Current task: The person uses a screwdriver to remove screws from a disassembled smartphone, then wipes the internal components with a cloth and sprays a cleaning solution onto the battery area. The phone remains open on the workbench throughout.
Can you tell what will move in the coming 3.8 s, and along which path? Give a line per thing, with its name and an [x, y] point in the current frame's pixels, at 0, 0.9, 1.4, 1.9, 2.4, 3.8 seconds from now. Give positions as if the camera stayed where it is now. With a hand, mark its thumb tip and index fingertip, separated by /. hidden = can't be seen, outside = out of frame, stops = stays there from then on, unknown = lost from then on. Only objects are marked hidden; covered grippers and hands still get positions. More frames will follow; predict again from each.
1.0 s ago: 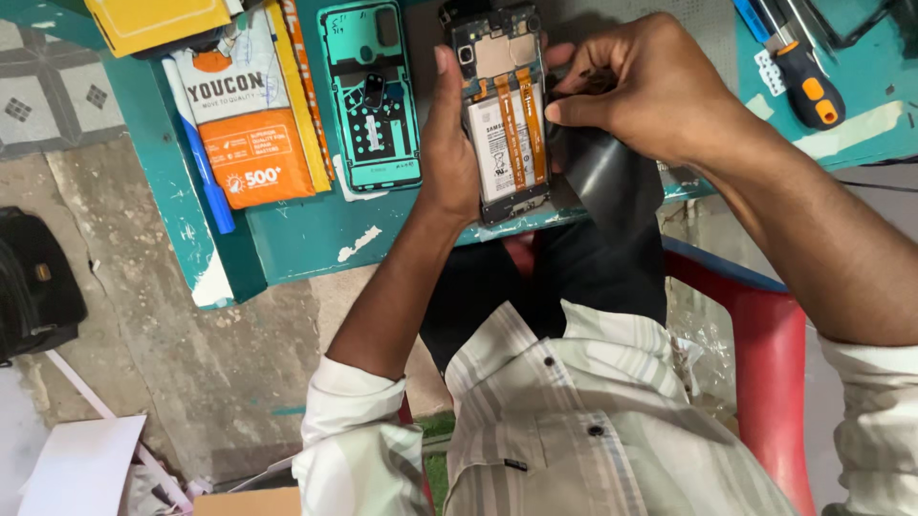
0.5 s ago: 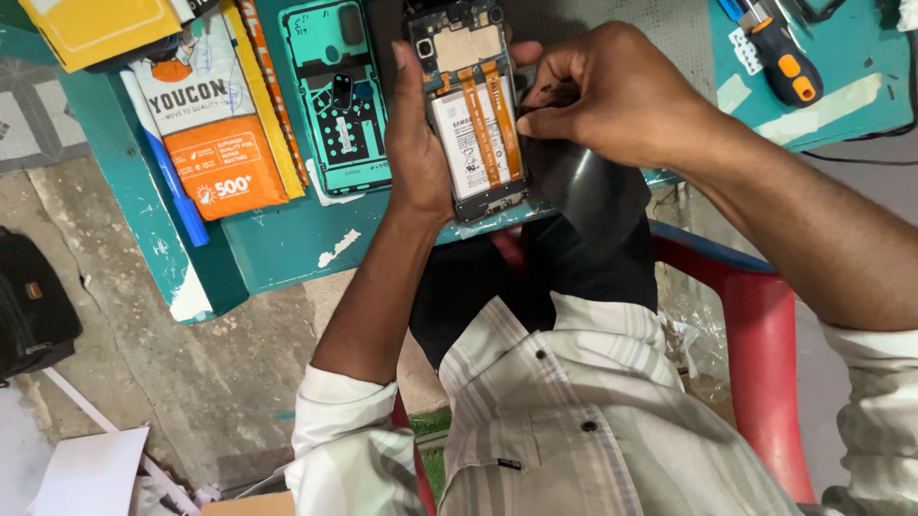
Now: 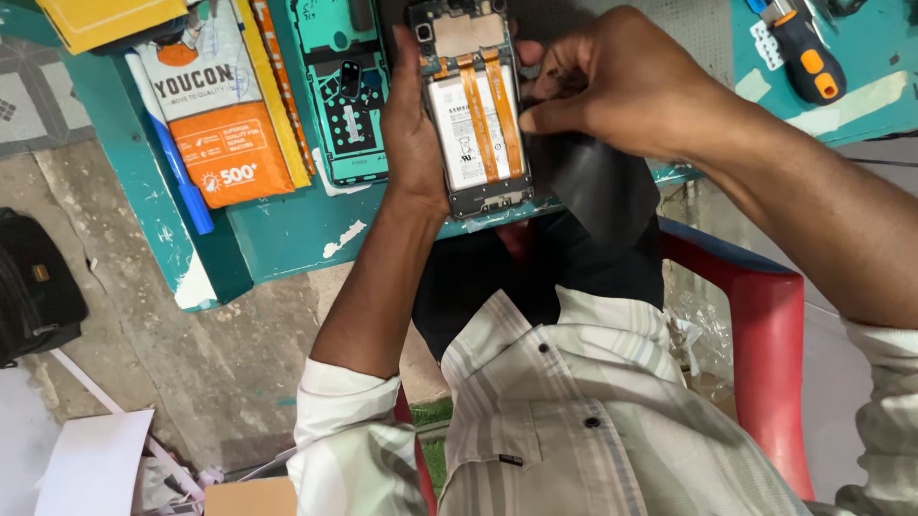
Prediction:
opened smartphone with exposed battery: [475, 103] [478, 94] [478, 96] [491, 26] outside outside
thin black plastic sheet: [597, 179] [580, 174] [582, 151] [632, 55] outside outside
left hand: [390, 37]/[495, 33] [395, 27]/[504, 27] [396, 29]/[506, 15] outside outside outside
right hand: [530, 130]/[543, 114] [530, 103]/[544, 93] [528, 85]/[527, 65] [540, 7]/outside outside outside

